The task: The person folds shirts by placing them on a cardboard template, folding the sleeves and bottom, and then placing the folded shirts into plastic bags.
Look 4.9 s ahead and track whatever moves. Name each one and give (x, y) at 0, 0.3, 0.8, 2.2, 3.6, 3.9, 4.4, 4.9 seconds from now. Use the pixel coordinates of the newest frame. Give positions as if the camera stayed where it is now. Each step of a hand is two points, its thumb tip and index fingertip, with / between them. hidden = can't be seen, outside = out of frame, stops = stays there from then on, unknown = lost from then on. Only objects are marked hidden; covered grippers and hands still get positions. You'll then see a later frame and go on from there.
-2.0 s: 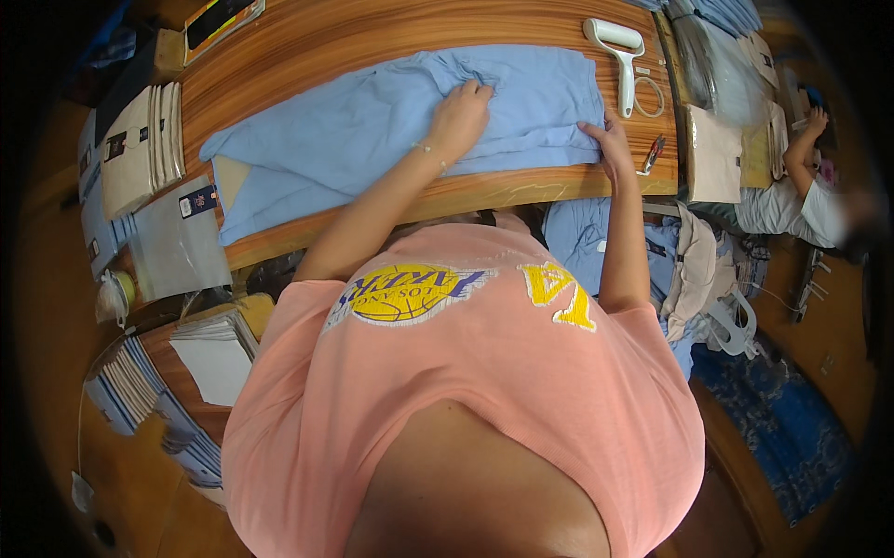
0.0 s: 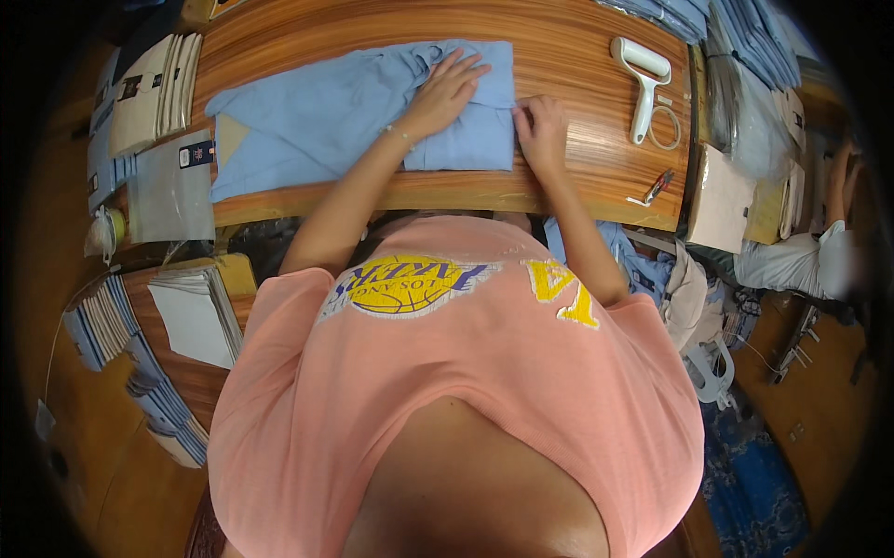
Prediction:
light blue shirt: (366, 114) (365, 118) (361, 116) (380, 110) (376, 103) stops
left hand: (475, 83)/(489, 67) (466, 103)/(465, 90) (515, 167)/(503, 117) (290, 124)/(287, 113) (325, 134)/(320, 136) (325, 133)/(319, 130) (292, 132)/(274, 121) (275, 120)/(282, 124)
right hand: (518, 115)/(523, 113) (521, 121)/(525, 122) (537, 83)/(518, 64) (363, 39)/(372, 44) (353, 20)/(358, 27) (374, 20)/(368, 26) stops

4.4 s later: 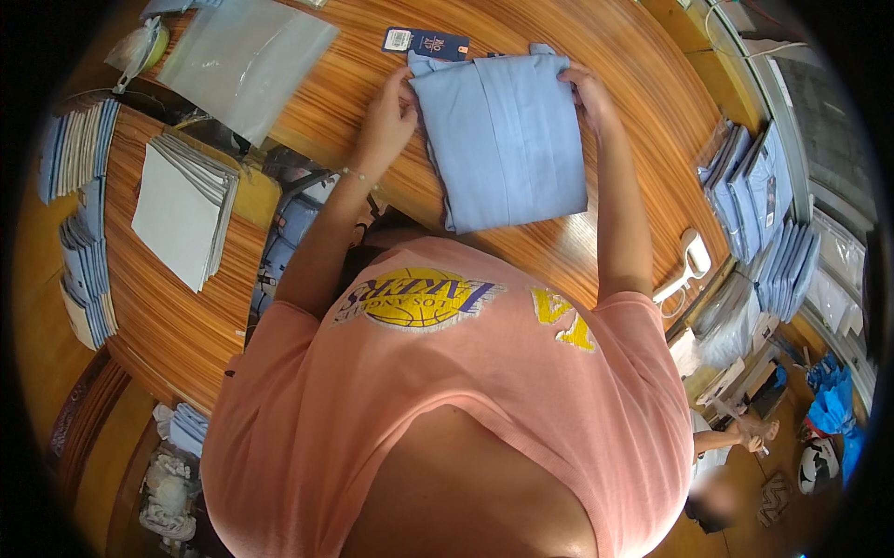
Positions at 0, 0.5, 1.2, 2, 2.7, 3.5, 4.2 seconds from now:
left hand: (416, 104)/(407, 77) (412, 80)/(411, 86) (441, 139)/(429, 147) (436, 137)/(423, 145) (428, 143)/(418, 152) (427, 152)/(419, 156) (450, 203)/(444, 199)
right hand: (561, 74)/(547, 65) (557, 75)/(552, 66) (575, 121)/(571, 121) (571, 128)/(572, 121) (567, 117)/(555, 117) (587, 131)/(584, 131) (560, 183)/(562, 177)

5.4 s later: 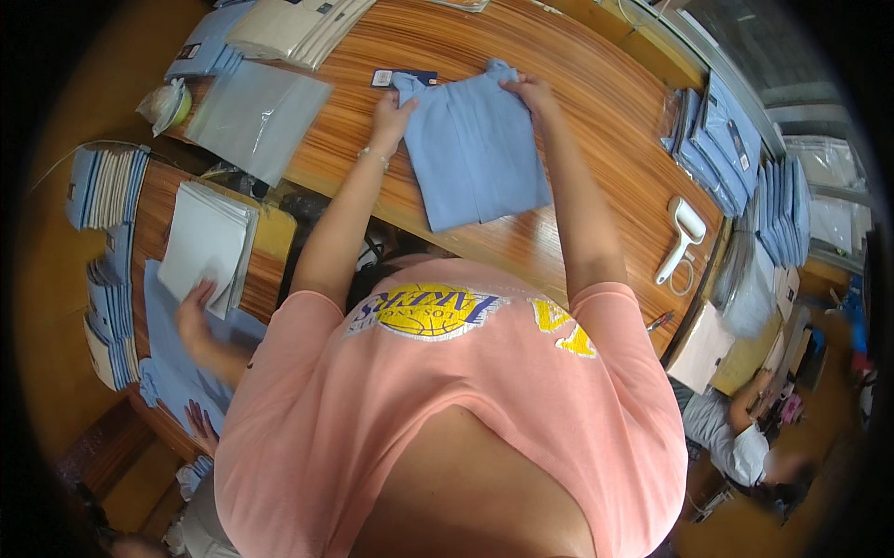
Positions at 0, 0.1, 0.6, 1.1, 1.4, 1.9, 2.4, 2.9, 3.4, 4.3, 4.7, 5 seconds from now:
light blue shirt: (474, 151) (483, 134) (507, 187) stops
navy hang tag with white back: (404, 78) (404, 78) (404, 78) (404, 78) (404, 78) (404, 78) (404, 78) (404, 78) (404, 78) (516, 198) (521, 224) (540, 219)
left hand: (420, 101)/(412, 94) (429, 83)/(424, 71) (416, 220)/(426, 231) (426, 222)/(423, 222) (438, 195)/(440, 192) (513, 263)/(525, 259) (502, 257)/(517, 255) (504, 257)/(519, 256) (511, 264)/(527, 264) (488, 211)/(491, 210) (478, 241)/(483, 231) (484, 251)/(487, 247)
right hand: (505, 83)/(510, 82) (539, 78)/(542, 74) (538, 279)/(525, 266) (521, 265)/(518, 266) (556, 256)/(553, 252) (553, 223)/(550, 220) (546, 215)/(547, 216) (549, 219)/(547, 219) (560, 223)/(560, 219) (510, 202)/(508, 200) (525, 223)/(521, 222) (547, 222)/(541, 216)

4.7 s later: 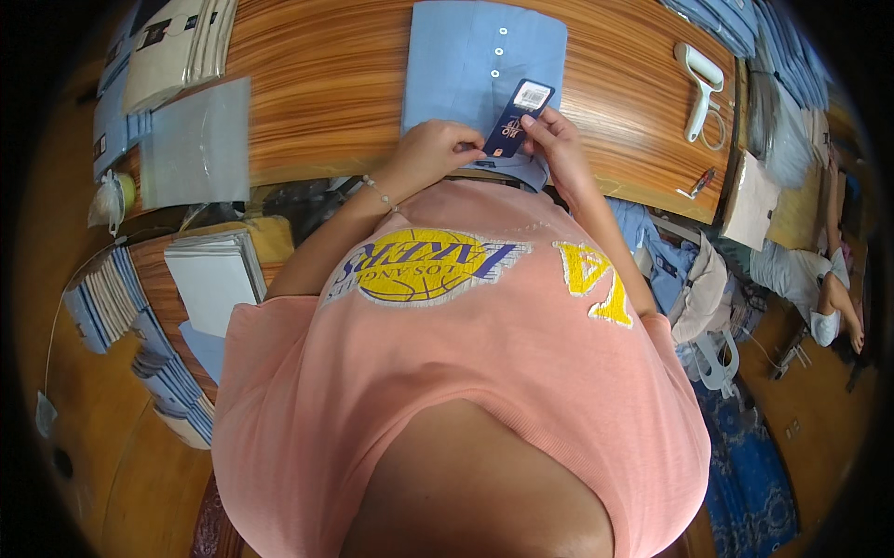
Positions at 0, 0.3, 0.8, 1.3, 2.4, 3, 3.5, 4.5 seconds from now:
clear plastic bag: hidden hidden hidden hidden (200, 142) (235, 85) outside outside
navy hang tag with white back: (518, 119) (538, 108) (528, 89) (516, 83) stops
left hand: (478, 154)/(479, 141) (489, 163)/(491, 156) (471, 147)/(470, 138) (412, 156)/(404, 159) (236, 149)/(234, 151) (195, 70)/(205, 44) (454, 4)/(473, 6) outside
right hand: (522, 117)/(517, 117) (546, 108)/(537, 103) (546, 78)/(546, 70) (545, 168)/(540, 163) (282, 133)/(271, 112) (264, 93)/(255, 86) outside (545, 19)/(544, 19)

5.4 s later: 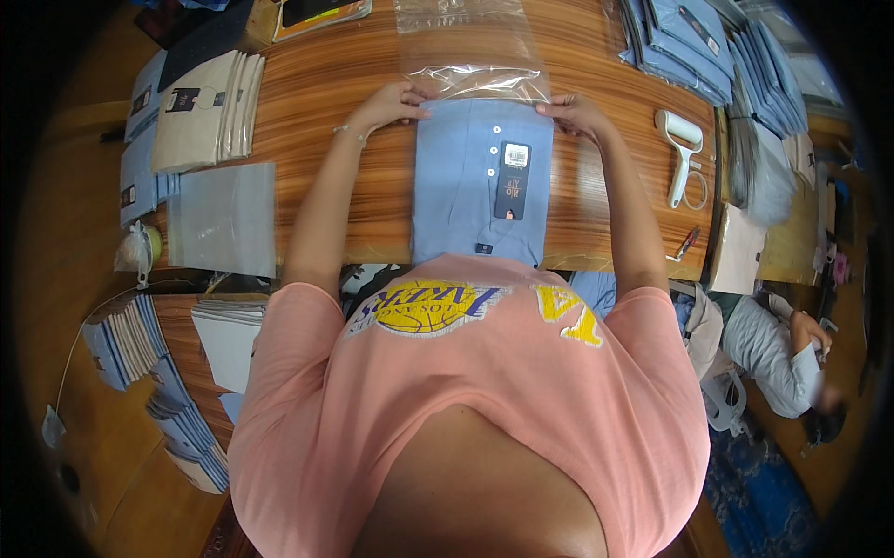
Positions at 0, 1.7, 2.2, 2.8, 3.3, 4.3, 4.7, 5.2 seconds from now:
light blue shirt: (482, 179) (482, 179) (482, 179) (482, 179) (476, 187) (475, 97) (459, 74) (459, 74)
clear plastic bag: (472, 49) (479, 135) (475, 161) (472, 175) (475, 189) (474, 111) (464, 94) (459, 91)
left hand: (434, 112)/(434, 96) (428, 210)/(429, 188) (419, 223)/(418, 211) (418, 239)/(414, 234) (420, 259)/(415, 260) (420, 171)/(412, 159) (413, 173)/(395, 154) (486, 193)/(492, 166)
right hand: (536, 109)/(540, 112) (534, 218)/(528, 205) (533, 233)/(531, 226) (529, 247)/(529, 248) (525, 259)/(526, 261) (526, 172)/(530, 151) (528, 170)/(538, 145) (482, 145)/(484, 143)

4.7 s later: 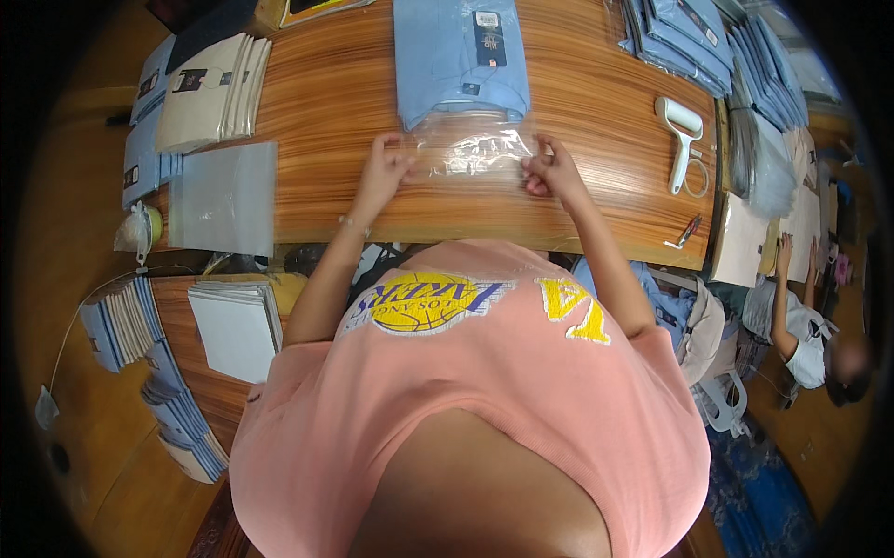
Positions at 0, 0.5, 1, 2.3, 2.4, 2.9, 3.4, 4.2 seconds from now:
light blue shirt: (461, 59) (461, 59) (458, 58) (471, 82) stops
clear plastic bag: (464, 78) (458, 74) (459, 75) (471, 88) (476, 84) (476, 102) stops
left hand: (413, 153)/(395, 136) (485, 175)/(491, 148) (471, 137)/(469, 106) (449, 104)/(462, 103) (466, 124)/(484, 127) (450, 185)/(455, 173) (454, 179)/(457, 148) (464, 172)/(464, 142)
right hand: (526, 152)/(537, 130) (480, 125)/(483, 123) (527, 101)/(526, 96) (507, 125)/(522, 111) (517, 118)/(537, 97) (477, 150)/(466, 143) (468, 140)/(455, 123) (474, 133)/(457, 115)

